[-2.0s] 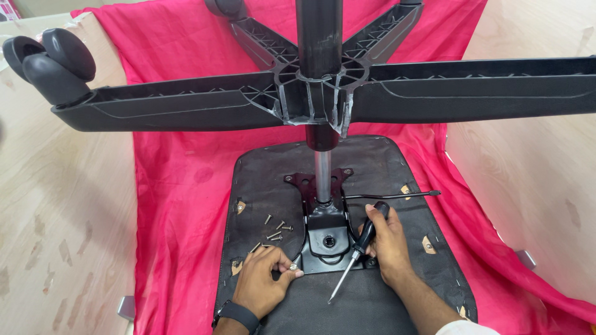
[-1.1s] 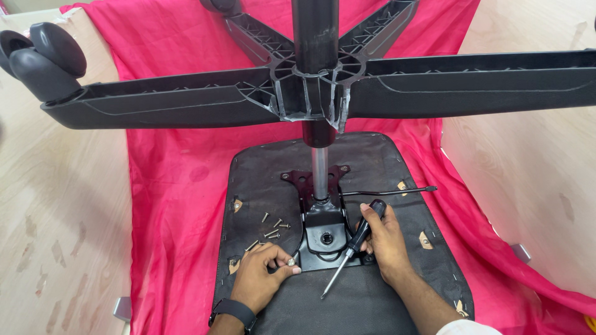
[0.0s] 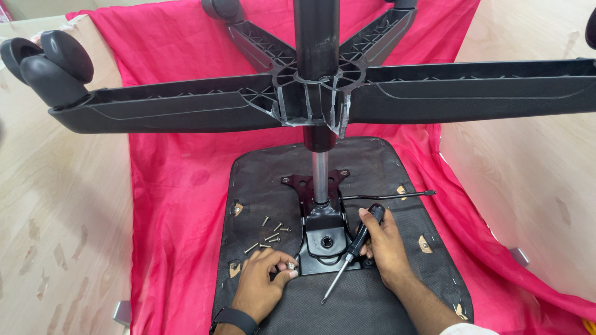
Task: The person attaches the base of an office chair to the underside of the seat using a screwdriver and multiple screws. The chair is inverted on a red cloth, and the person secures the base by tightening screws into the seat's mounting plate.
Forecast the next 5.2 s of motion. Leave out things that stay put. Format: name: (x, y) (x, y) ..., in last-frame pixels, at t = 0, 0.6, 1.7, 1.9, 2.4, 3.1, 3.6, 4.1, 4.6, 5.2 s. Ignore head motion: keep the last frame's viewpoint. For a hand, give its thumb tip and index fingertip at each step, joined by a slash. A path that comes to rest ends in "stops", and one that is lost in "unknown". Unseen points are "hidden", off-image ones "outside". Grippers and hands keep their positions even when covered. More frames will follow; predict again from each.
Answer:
black-handled screwdriver: (354, 251) (353, 251) (355, 251) (355, 251) (353, 250) (324, 225) (316, 217) (315, 220) (320, 216) (304, 224)
right hand: (364, 210)/(365, 219) (364, 210)/(366, 218) (363, 210)/(364, 218) (362, 210)/(363, 218) (360, 211)/(360, 218) (325, 198)/(335, 190) (313, 190)/(327, 184) (308, 196)/(323, 186) (317, 188)/(334, 178) (289, 207)/(304, 189)

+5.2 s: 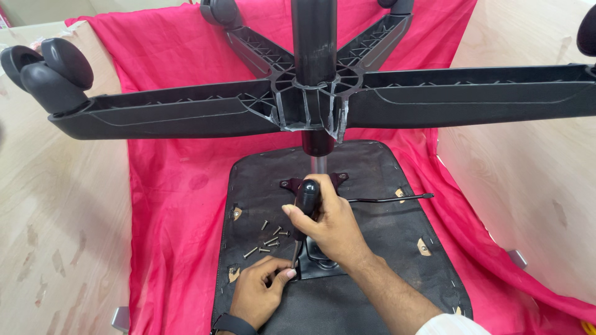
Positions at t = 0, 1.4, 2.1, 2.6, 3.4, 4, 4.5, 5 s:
black-handled screwdriver: (302, 226) (288, 225) (276, 229) (272, 219) (277, 223) (282, 225) (278, 219) (284, 222)
left hand: (294, 272)/(293, 266) (294, 268)/(295, 263) (293, 258)/(283, 246) (288, 252)/(285, 240) (285, 245)/(274, 216) (288, 223)/(275, 207) (274, 213)/(272, 205) (294, 233)/(283, 220)
right hand: (287, 209)/(302, 191) (261, 227)/(272, 185) (253, 242)/(271, 206) (264, 225)/(255, 194) (250, 218)/(257, 214) (270, 212)/(268, 184) (277, 204)/(265, 171) (263, 224)/(276, 186)

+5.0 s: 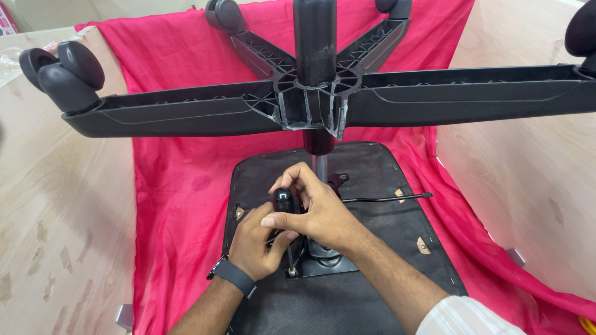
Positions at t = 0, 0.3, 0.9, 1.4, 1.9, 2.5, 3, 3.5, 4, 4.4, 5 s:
left hand: (296, 231)/(285, 218) (287, 225)/(280, 217) (297, 232)/(285, 209) (299, 228)/(282, 215) (295, 230)/(287, 212) (294, 234)/(280, 218) (290, 234)/(280, 225) (294, 232)/(286, 222) (295, 231)/(280, 219) (289, 225)/(285, 207) (296, 231)/(276, 229)
right hand: (265, 221)/(279, 185) (275, 209)/(267, 177) (270, 216)/(270, 181) (273, 220)/(280, 191) (270, 218)/(268, 194) (273, 218)/(263, 193) (275, 218)/(265, 185) (270, 219)/(263, 188) (269, 216)/(285, 194) (275, 205)/(262, 180) (267, 218)/(267, 189)

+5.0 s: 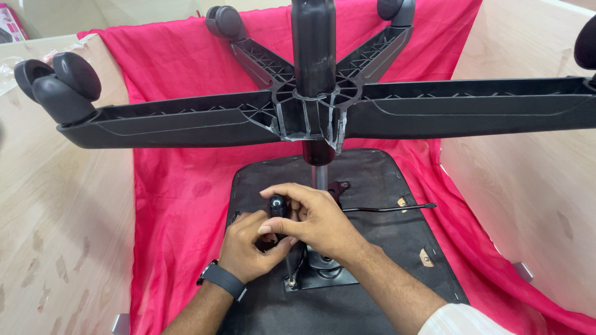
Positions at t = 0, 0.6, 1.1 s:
left hand: (293, 240)/(272, 238) (290, 243)/(269, 236) (294, 238)/(285, 228)
right hand: (263, 228)/(263, 198) (271, 227)/(269, 199) (272, 221)/(266, 188)

